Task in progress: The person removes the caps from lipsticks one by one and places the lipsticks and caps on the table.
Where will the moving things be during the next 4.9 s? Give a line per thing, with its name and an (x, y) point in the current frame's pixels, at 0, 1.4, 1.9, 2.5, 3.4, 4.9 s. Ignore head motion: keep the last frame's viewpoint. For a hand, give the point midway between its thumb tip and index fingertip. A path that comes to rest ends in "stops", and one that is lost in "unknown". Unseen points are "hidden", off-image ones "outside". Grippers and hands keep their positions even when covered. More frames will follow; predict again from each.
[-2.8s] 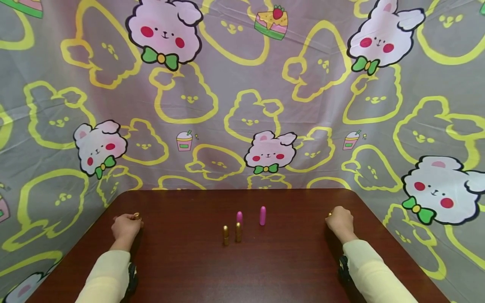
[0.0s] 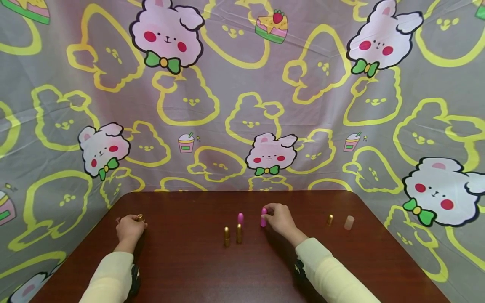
pink lipstick: (263, 221) (265, 204) (260, 196) (253, 189) (251, 178) (248, 175)
pink lipstick cap: (264, 211) (271, 195) (270, 187) (266, 181) (267, 175) (265, 174)
left hand: (140, 223) (141, 202) (158, 191) (184, 181) (213, 177) (244, 177)
right hand: (262, 215) (269, 197) (267, 189) (264, 182) (264, 175) (261, 173)

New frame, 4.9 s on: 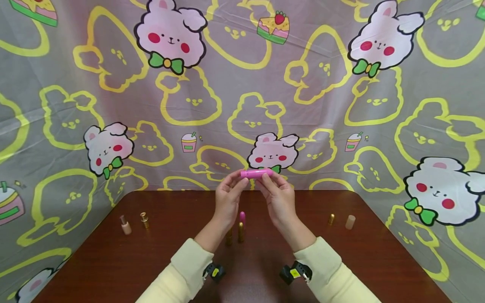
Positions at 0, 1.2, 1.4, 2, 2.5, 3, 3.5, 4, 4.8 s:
pink lipstick: (249, 174) (248, 178) (247, 177) (227, 173) (213, 174) (194, 179) (173, 184) (155, 186) (125, 191)
pink lipstick cap: (266, 173) (265, 176) (265, 176) (282, 170) (291, 171) (300, 175) (311, 178) (324, 179) (347, 185)
left hand: (245, 175) (247, 178) (245, 178) (226, 175) (208, 176) (190, 177) (172, 181) (154, 183) (126, 188)
right hand: (263, 172) (261, 176) (260, 176) (280, 170) (292, 170) (299, 174) (311, 177) (324, 179) (348, 183)

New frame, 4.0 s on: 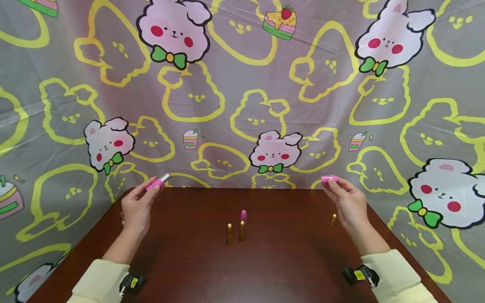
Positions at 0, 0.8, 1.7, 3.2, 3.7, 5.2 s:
pink lipstick: (156, 183) (126, 188) (108, 201) (107, 220) (108, 224) (108, 233)
pink lipstick cap: (329, 179) (352, 185) (370, 202) (371, 219) (368, 224) (367, 224)
left hand: (156, 180) (128, 185) (110, 201) (106, 220) (106, 225) (105, 236)
right hand: (329, 179) (352, 184) (372, 202) (373, 222) (368, 228) (366, 228)

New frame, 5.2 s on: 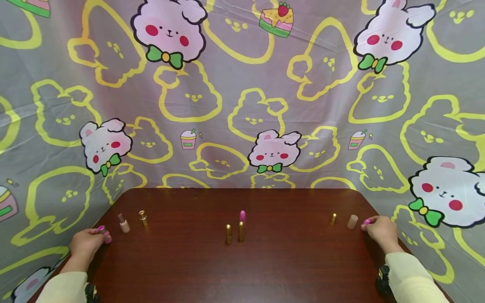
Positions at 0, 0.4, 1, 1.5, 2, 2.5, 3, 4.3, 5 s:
right hand: (367, 227) (370, 226) (366, 206) (331, 196) (292, 203) (261, 216) (246, 225) (240, 230) (243, 226)

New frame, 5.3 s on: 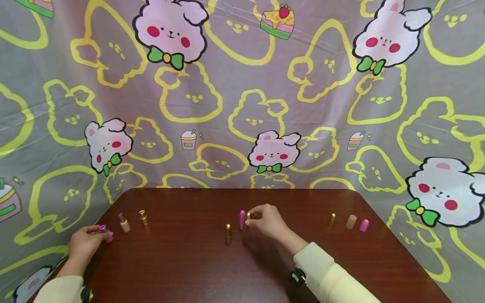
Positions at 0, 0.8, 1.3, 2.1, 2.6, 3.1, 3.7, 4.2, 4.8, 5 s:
gold lipstick: (246, 226) (253, 214) (255, 200) (258, 187) (258, 183) (258, 179) (256, 177) (252, 177) (249, 180) (249, 180)
gold lipstick cap: (249, 216) (258, 204) (265, 194) (271, 183) (273, 180) (273, 177) (271, 176) (267, 176) stops
left hand: (102, 233) (101, 217) (122, 198) (177, 182) (197, 181) (212, 178) (233, 180) (244, 180) (249, 180) (248, 180)
right hand: (246, 221) (256, 209) (262, 197) (268, 186) (269, 183) (269, 179) (268, 177) (263, 177) (260, 180) (260, 180)

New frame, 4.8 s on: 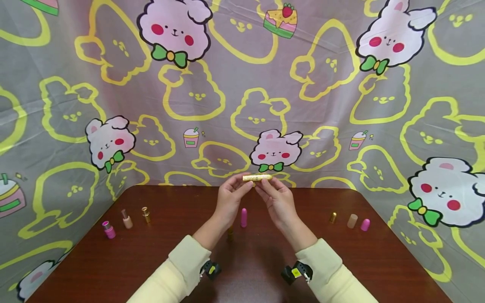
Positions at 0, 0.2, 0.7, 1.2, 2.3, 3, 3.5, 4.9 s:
gold lipstick: (251, 178) (251, 178) (249, 179) (232, 174) (200, 182) (184, 184) (174, 186) (141, 201)
gold lipstick cap: (266, 177) (266, 177) (265, 178) (282, 173) (296, 178) (310, 181) (323, 185) (343, 201)
left hand: (251, 179) (250, 179) (246, 179) (228, 177) (196, 184) (184, 182) (173, 187) (141, 199)
right hand: (263, 178) (262, 178) (264, 177) (281, 173) (294, 179) (309, 182) (321, 186) (343, 202)

